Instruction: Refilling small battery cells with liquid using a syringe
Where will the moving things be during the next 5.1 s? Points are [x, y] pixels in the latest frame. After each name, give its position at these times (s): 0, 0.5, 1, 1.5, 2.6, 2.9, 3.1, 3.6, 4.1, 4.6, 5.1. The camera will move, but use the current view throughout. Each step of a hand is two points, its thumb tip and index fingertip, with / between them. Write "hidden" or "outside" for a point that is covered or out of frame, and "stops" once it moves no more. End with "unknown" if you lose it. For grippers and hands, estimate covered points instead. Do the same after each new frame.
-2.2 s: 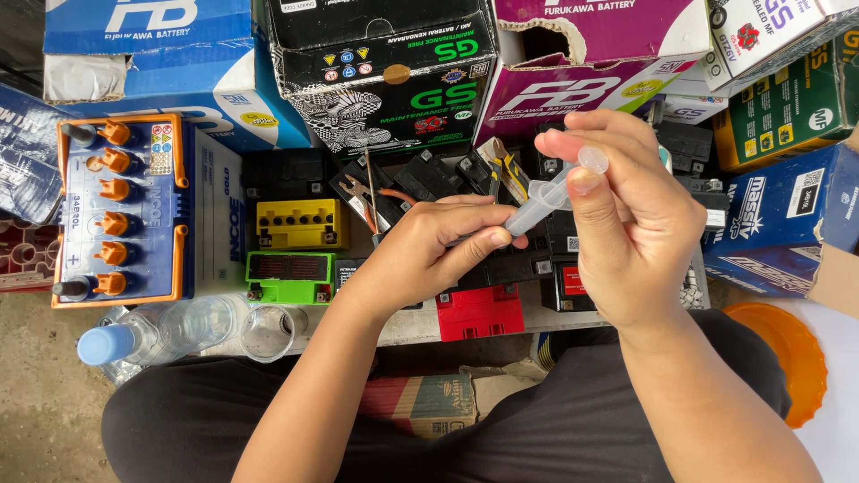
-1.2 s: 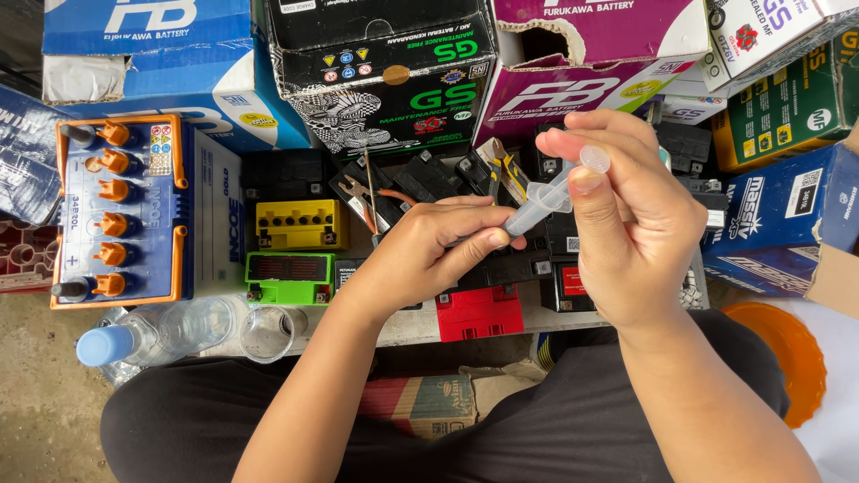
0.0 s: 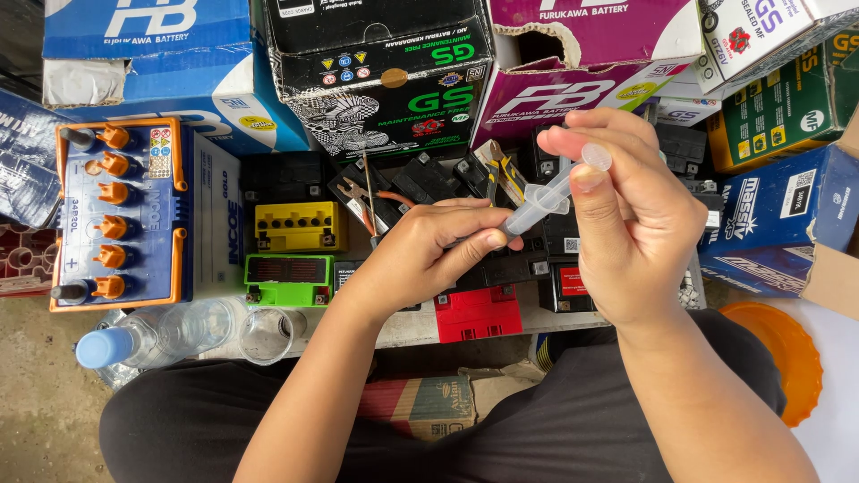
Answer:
right hand: [568, 169]/[549, 142] [570, 165]/[550, 142] [573, 165]/[552, 141] [575, 166]/[553, 143] [579, 165]/[558, 139] [580, 165]/[560, 138] [582, 164]/[562, 137] [583, 162]/[561, 133] [586, 158]/[564, 133] stops

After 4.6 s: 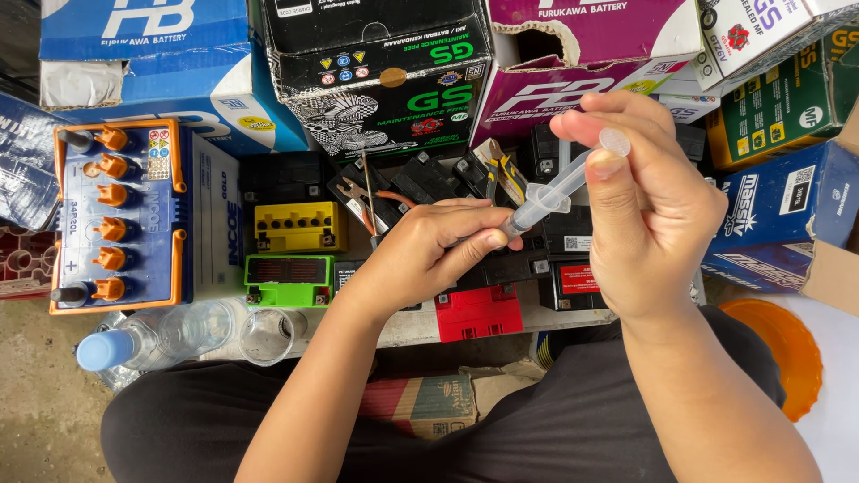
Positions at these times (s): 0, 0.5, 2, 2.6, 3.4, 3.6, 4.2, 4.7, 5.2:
clear plastic syringe with green needle hub: [548, 199] [549, 198] [552, 197] [550, 197] [553, 196] [552, 188] [601, 271] [642, 409] outside
left hand: [501, 239]/[515, 235] [502, 239]/[516, 234] [504, 239]/[517, 236] [501, 239]/[516, 234] [500, 237]/[516, 233] [500, 232]/[519, 227] [502, 278]/[526, 200] outside/[656, 387] outside
right hand: [584, 153]/[563, 126] [588, 151]/[566, 123] [594, 150]/[570, 124] [598, 146]/[570, 118] [603, 146]/[578, 108] [556, 188]/[567, 96] [527, 282]/[547, 229] [637, 388]/[653, 383] outside

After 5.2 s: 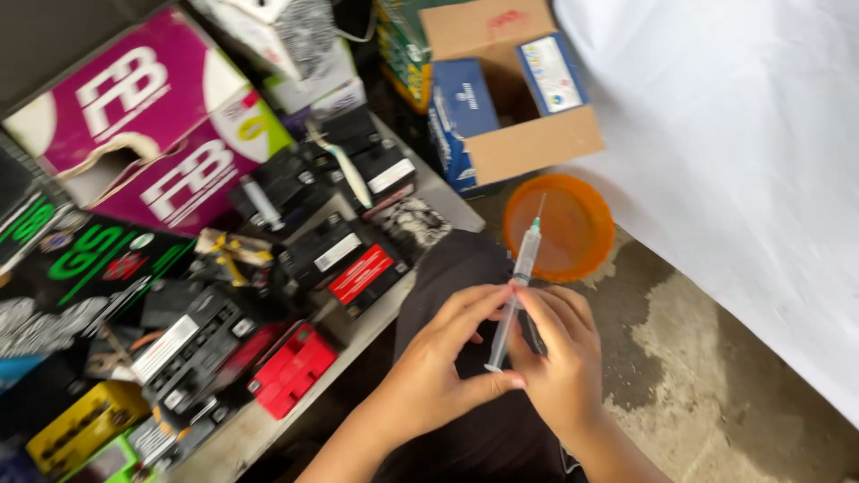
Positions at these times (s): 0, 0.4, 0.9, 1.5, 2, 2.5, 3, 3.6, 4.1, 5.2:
clear plastic syringe with green needle hub: [518, 282] [580, 275] [582, 271] [583, 268] [581, 270] [571, 271] stops
left hand: [519, 392]/[511, 291] [584, 351]/[587, 277] [600, 307]/[593, 260] [611, 263]/[580, 232] [592, 238]/[576, 217] [590, 239]/[577, 216] [589, 238]/[577, 215] [584, 234]/[574, 213] [583, 235]/[574, 212] [561, 211]/[576, 205]
right hand: [504, 325]/[514, 288] [540, 352]/[574, 277] [561, 319]/[575, 268] [549, 298]/[570, 263] [546, 295]/[563, 265] [544, 293]/[554, 265] [541, 291]/[551, 266] [536, 291]/[551, 269] [533, 292]/[547, 270] [540, 283]/[554, 269]

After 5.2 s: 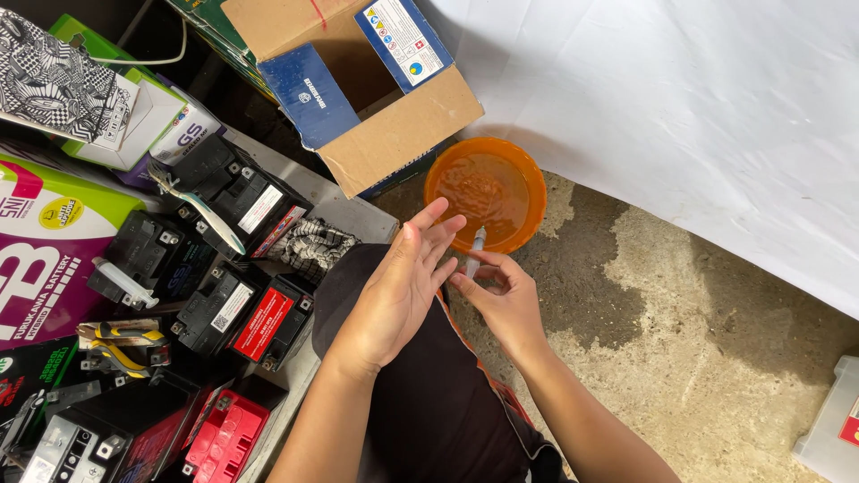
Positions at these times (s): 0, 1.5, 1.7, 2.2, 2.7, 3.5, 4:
clear plastic syringe with green needle hub: [472, 262] [471, 261] [472, 260] [476, 259] [477, 259] [461, 223] [203, 284]
left hand: [407, 222]/[445, 196] [409, 224]/[448, 196] [410, 225]/[449, 198] [408, 226]/[448, 198] [409, 227]/[450, 198] [409, 318]/[422, 268] outside
right hand: [455, 277]/[472, 253] [455, 278]/[469, 259] [455, 278]/[469, 260] [458, 274]/[472, 259] [460, 273]/[473, 261] [481, 248]/[480, 218] [213, 259]/[193, 219]

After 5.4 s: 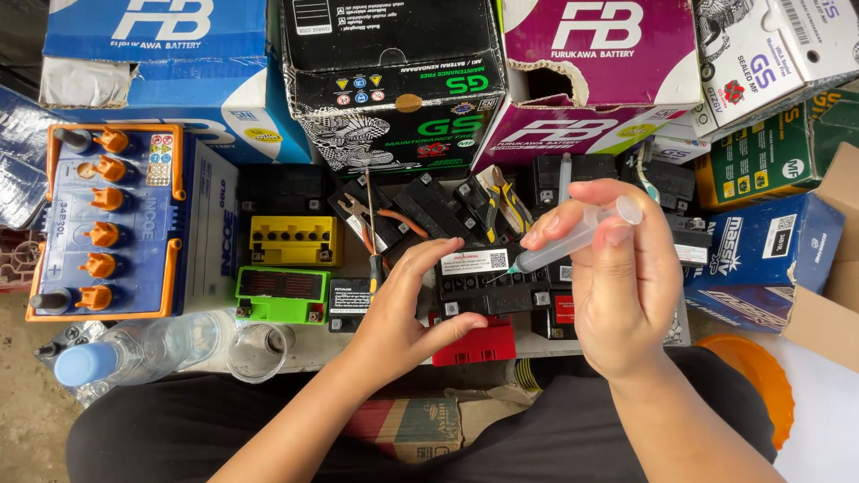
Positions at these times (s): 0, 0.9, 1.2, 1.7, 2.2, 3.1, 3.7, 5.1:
clear plastic syringe with green needle hub: [570, 240] [544, 245] [546, 242] [538, 250] [532, 245] [528, 244] [526, 238] [526, 230]
left hand: [482, 327]/[455, 243] [483, 322]/[458, 242] [481, 322]/[458, 241] [481, 319]/[457, 239] [468, 260]/[492, 238] [493, 254]/[522, 234] [497, 252]/[525, 242] [501, 243]/[528, 226]
right hand: [613, 224]/[576, 191] [577, 234]/[545, 200] [580, 230]/[546, 197] [566, 245]/[536, 213] [559, 240]/[537, 208] [549, 235]/[529, 208] [547, 224]/[520, 206] [534, 229]/[558, 181]

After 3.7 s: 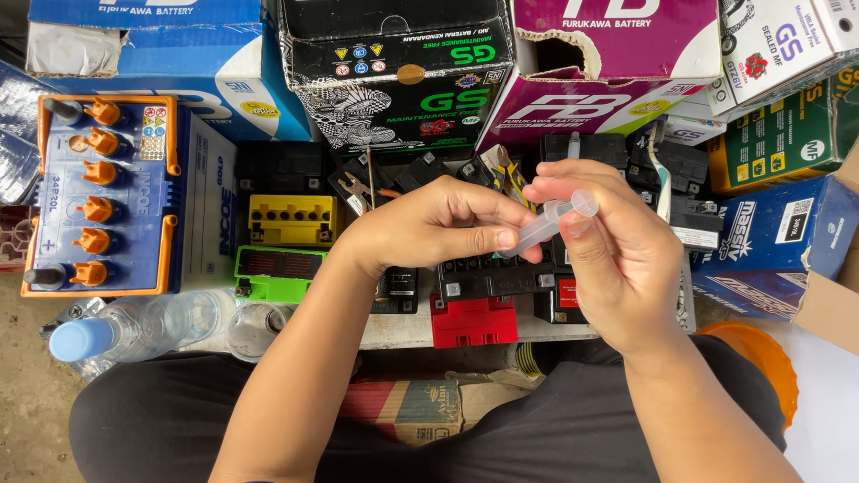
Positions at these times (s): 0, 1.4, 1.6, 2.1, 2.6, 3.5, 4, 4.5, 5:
clear plastic syringe with green needle hub: [540, 229] [540, 221] [538, 220] [526, 221] [504, 222] [508, 213] [521, 207] [524, 203] [543, 208]
left hand: [509, 243]/[538, 233] [513, 234]/[542, 217] [511, 233]/[543, 213] [497, 239]/[522, 213] [480, 239]/[498, 217] [486, 236]/[507, 219] [497, 231]/[527, 218] [498, 228]/[529, 214] [509, 232]/[540, 207]
right hand: [563, 215]/[535, 196] [549, 220]/[576, 170] [547, 216]/[570, 176] [542, 214]/[544, 174] [507, 212]/[503, 175] [516, 210]/[511, 157] [535, 187]/[520, 161] [541, 182]/[526, 156] [565, 197]/[559, 170]

